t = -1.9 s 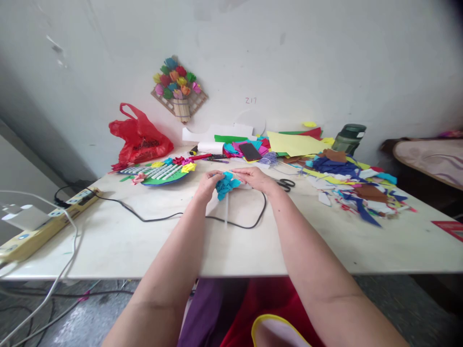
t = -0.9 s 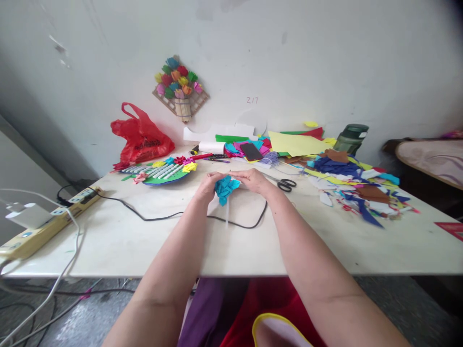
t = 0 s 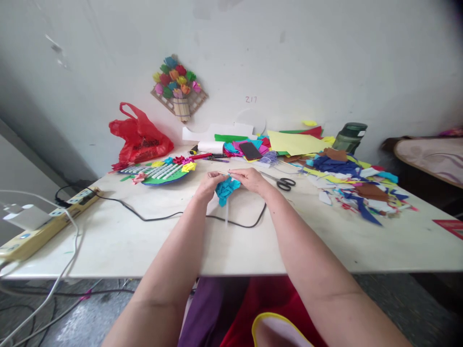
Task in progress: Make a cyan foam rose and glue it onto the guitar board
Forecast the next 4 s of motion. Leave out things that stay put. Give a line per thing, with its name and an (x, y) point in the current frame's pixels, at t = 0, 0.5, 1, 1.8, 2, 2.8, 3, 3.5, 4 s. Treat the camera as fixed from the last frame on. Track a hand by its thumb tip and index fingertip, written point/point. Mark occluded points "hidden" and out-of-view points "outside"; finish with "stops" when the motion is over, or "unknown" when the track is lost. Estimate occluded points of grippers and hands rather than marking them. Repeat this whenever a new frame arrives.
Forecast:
right hand: (231, 176)/(226, 173) (231, 176)/(229, 180) (232, 177)/(229, 180) (232, 178)/(229, 181) (233, 175)/(233, 183) (232, 178)/(233, 181) (232, 178)/(232, 181) stops

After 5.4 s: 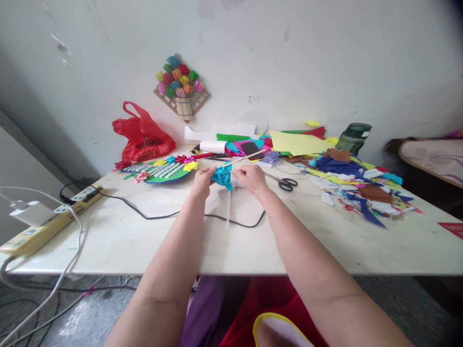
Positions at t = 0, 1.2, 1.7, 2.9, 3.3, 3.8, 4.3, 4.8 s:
cyan foam rose: (223, 176) (228, 181) (231, 184) stops
thin wooden skewer: (245, 158) (237, 166) hidden hidden hidden hidden hidden hidden
left hand: (218, 167)/(215, 173) (226, 170)/(223, 177) (230, 174)/(227, 180) (231, 180)/(231, 181) (231, 180)/(231, 180) (229, 177)/(230, 178) (228, 177)/(227, 181) (229, 176)/(224, 181)

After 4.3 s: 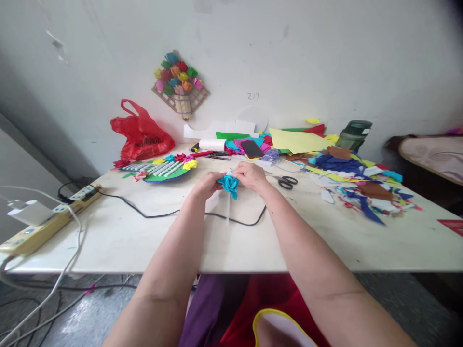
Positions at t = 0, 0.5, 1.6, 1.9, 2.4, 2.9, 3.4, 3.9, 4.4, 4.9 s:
cyan foam rose: (229, 184) (229, 183) (227, 177) (225, 176) (225, 175) (225, 175) (226, 174) (222, 172) (215, 169) (212, 167)
left hand: (227, 175)/(226, 179) (228, 174)/(224, 179) (225, 172)/(226, 170) (229, 176)/(227, 171) (228, 175)/(226, 170) (229, 176)/(225, 164) (232, 177)/(228, 167) (228, 174)/(222, 165) (220, 170)/(215, 162) (218, 168)/(211, 160)
right hand: (233, 174)/(233, 178) (236, 171)/(235, 175) (236, 172)/(230, 169) (235, 172)/(229, 169) (235, 171)/(229, 168) (236, 171)/(230, 168) (237, 171)/(231, 167) (240, 170)/(235, 167) (256, 172)/(256, 175) (250, 176)/(248, 171)

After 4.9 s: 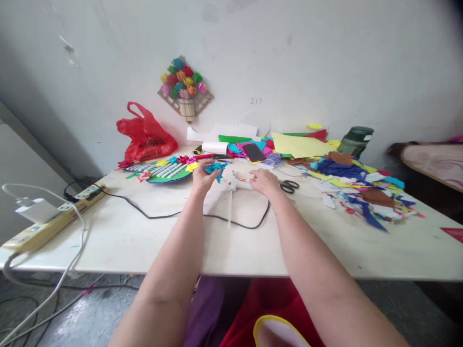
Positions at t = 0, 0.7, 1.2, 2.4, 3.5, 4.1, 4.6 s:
white hot glue gun: (237, 181) (248, 178) (252, 161) (244, 168) (244, 167) (259, 155) (258, 165)
right hand: (252, 180)/(250, 174) (250, 179)/(252, 177) (247, 173)/(251, 176) (242, 179)/(245, 180) (243, 178)/(244, 175) (251, 165)/(256, 171) (252, 175)/(255, 171)

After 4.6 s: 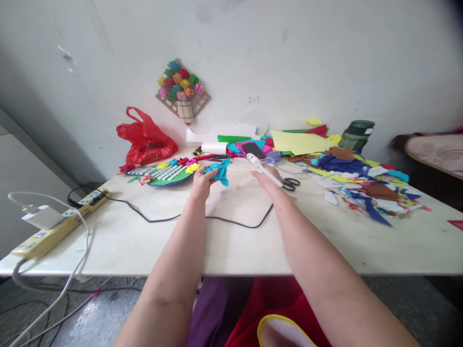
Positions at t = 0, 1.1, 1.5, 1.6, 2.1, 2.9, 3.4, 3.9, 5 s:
cyan foam rose: (219, 172) (223, 173) (227, 174) (228, 174) (234, 178) (234, 187) (228, 183) (226, 181) (228, 186)
white hot glue gun: (257, 164) (239, 183) stops
left hand: (218, 170)/(213, 167) (220, 171)/(218, 168) (223, 172)/(220, 169) (224, 172)/(221, 170) (231, 176)/(229, 172) (235, 177)/(230, 180) (225, 174)/(223, 178) (222, 173)/(219, 176) (228, 177)/(226, 179)
right hand: (252, 174)/(255, 170) (244, 176)/(243, 172) (240, 169)/(237, 171) (239, 169)/(236, 172) (240, 171)/(240, 174) (237, 178)/(239, 181) (255, 173)/(253, 174) (265, 184)/(264, 179) (242, 171)/(242, 176)

